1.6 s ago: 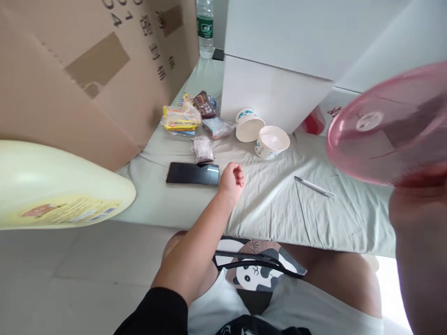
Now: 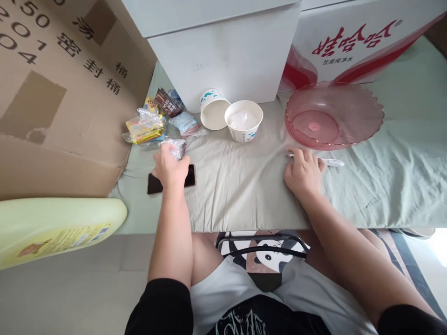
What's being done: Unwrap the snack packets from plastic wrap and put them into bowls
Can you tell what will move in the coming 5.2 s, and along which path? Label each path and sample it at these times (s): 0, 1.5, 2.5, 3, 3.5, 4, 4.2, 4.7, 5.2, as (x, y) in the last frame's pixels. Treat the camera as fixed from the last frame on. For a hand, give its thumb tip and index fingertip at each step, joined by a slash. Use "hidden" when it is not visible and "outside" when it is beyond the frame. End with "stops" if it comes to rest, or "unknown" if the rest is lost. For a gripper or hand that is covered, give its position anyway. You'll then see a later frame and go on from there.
white utility knife: (320, 160) (275, 161) (277, 155) (281, 162) (282, 164) (289, 154) (292, 156) (298, 161) (298, 161)
dark brown snack packets: (175, 150) (254, 158) (253, 156) (249, 154) (243, 153) (243, 151) (259, 162) (259, 171) (256, 158)
clear plastic wrap: (175, 148) (255, 159) (254, 155) (252, 153) (246, 150) (244, 150) (259, 159) (253, 166) (250, 157)
left hand: (187, 161)/(176, 150) (253, 159)/(240, 145) (261, 165)/(244, 144) (260, 164)/(241, 142) (251, 158)/(230, 138) (249, 159)/(227, 140) (262, 170)/(247, 151) (247, 160)/(240, 146) (223, 158)/(222, 150)
right hand: (291, 163)/(287, 151) (266, 168)/(269, 161) (276, 162)/(272, 156) (272, 166)/(263, 158) (270, 167)/(259, 160) (289, 161)/(282, 154) (291, 159)/(284, 153) (276, 170)/(266, 154) (304, 161)/(296, 156)

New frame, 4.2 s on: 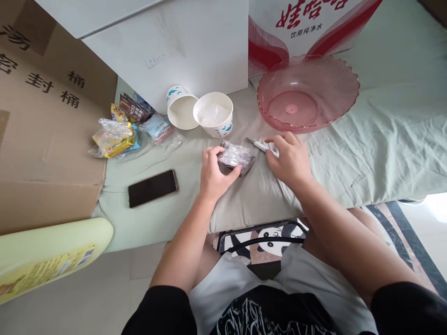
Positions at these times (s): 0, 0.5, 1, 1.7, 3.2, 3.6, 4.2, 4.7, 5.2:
dark brown snack packets: (236, 158) (238, 168) (231, 155) (233, 157) (235, 170) (250, 157) (293, 115) (288, 120) (288, 120)
clear plastic wrap: (236, 155) (231, 163) (224, 155) (225, 161) (219, 187) (224, 184) (233, 176) (228, 176) (221, 183)
left hand: (240, 166)/(222, 149) (224, 159)/(214, 145) (199, 160)/(196, 152) (203, 176)/(207, 177) (214, 175)/(208, 178) (210, 169)/(205, 172) (213, 169)/(207, 171) (212, 167)/(206, 171) (204, 166)/(196, 159)
right hand: (269, 150)/(262, 144) (255, 164)/(243, 148) (279, 152)/(269, 148) (266, 167)/(258, 172) (230, 187)/(227, 163) (244, 160)/(242, 150) (286, 118)/(294, 108) (233, 180)/(225, 176) (236, 194)/(241, 197)

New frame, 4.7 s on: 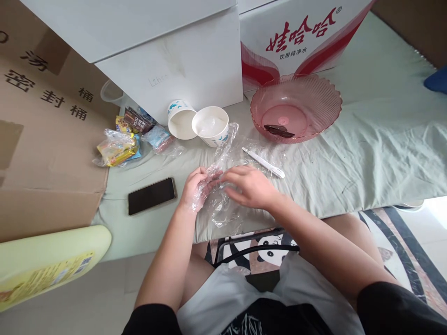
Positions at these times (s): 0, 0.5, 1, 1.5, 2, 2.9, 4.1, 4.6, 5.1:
clear plastic wrap: (225, 183) (218, 190) (221, 190) (222, 185) (224, 174) (223, 171) (222, 179) (228, 174) (224, 175)
left hand: (209, 175)/(204, 178) (202, 174)/(194, 168) (206, 174)/(199, 168) (197, 173)/(186, 166) (235, 213)/(239, 194) (189, 174)/(187, 177) (185, 169)/(180, 181) (188, 177)/(196, 179) (190, 180)/(192, 186)
right hand: (230, 188)/(222, 184) (233, 201)/(238, 204) (230, 200)/(230, 198) (237, 229)/(215, 223) (245, 195)/(235, 201) (259, 163)/(261, 167) (256, 167)/(262, 152) (266, 159)/(267, 158) (267, 156)/(270, 152)

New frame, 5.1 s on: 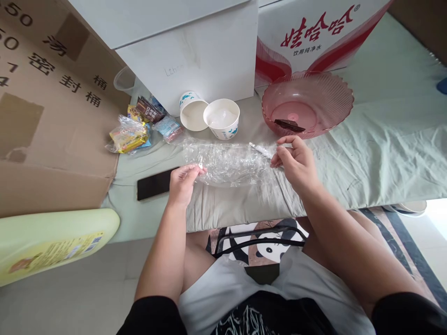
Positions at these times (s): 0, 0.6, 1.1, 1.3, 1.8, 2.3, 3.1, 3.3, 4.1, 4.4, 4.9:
clear plastic wrap: (233, 165) (231, 172) (226, 174) (229, 175) (230, 177) (226, 177) (238, 179) (238, 179) (237, 175) (241, 178) (230, 167)
left hand: (199, 167)/(200, 174) (194, 175)/(188, 170) (191, 159)/(184, 171) (191, 161)/(185, 171) (197, 164)/(190, 177) (203, 168)/(195, 176) (224, 176)/(226, 168) (221, 179)/(227, 168) (265, 232)/(260, 220) (251, 217)/(263, 214) (231, 183)/(230, 182)
right hand: (276, 148)/(278, 144) (273, 159)/(273, 145) (262, 167)/(261, 149) (269, 153)/(270, 148) (266, 163)/(261, 154) (249, 189)/(239, 180) (249, 189)/(247, 189) (252, 180)/(246, 179) (245, 176)/(237, 171) (249, 165)/(240, 166) (251, 189)/(233, 170)

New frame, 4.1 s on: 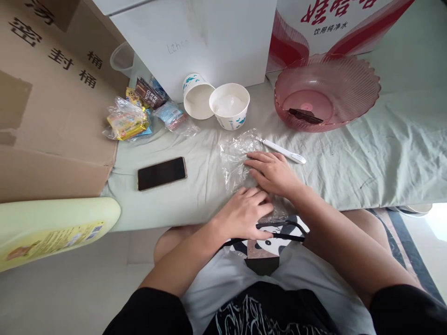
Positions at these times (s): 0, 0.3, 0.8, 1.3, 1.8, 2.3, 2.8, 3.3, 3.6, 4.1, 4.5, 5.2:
clear plastic wrap: (243, 167) (248, 171) (237, 159) (244, 158) (243, 154) (245, 164) (244, 165) (245, 164) (235, 160) (228, 162) (229, 158) (236, 161)
left hand: (270, 228)/(265, 215) (256, 212)/(269, 209) (236, 176)/(235, 175) (237, 185)/(239, 167) (228, 160)/(232, 170) (231, 169)/(225, 167) (234, 167)/(238, 159) (238, 172)/(235, 154) (228, 163)/(215, 146) (215, 164)/(196, 145) (213, 164)/(199, 140) (239, 181)/(246, 170)
right hand: (251, 169)/(242, 164) (257, 157)/(247, 159) (258, 183)/(240, 162) (255, 168)/(253, 172) (257, 156)/(261, 160) (264, 165)/(262, 146) (256, 173)/(246, 161) (253, 175)/(255, 156) (253, 176)/(252, 158) (252, 179)/(247, 163) (251, 179)/(246, 164) (265, 163)/(259, 153)

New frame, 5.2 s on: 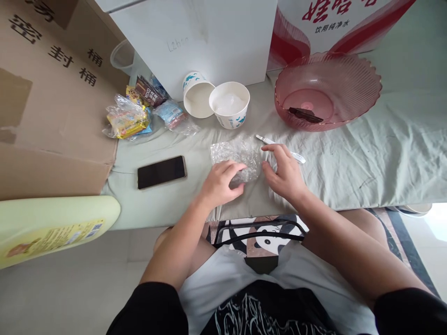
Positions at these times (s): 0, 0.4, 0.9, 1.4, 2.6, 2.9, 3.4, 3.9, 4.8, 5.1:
left hand: (239, 179)/(245, 169) (236, 170)/(239, 159) (237, 172)/(239, 158) (237, 173)/(239, 158) (237, 172)/(238, 157) (238, 173)/(238, 156) (237, 173)/(239, 157) (237, 172)/(238, 156) (240, 178)/(244, 162) (231, 168)/(230, 156)
right hand: (265, 162)/(259, 152) (255, 171)/(251, 161) (252, 179)/(244, 162) (246, 172)/(246, 163) (254, 170)/(248, 163) (261, 166)/(256, 157) (256, 174)/(245, 165) (264, 164)/(257, 156) (255, 167)/(250, 163) (256, 170)/(250, 165)

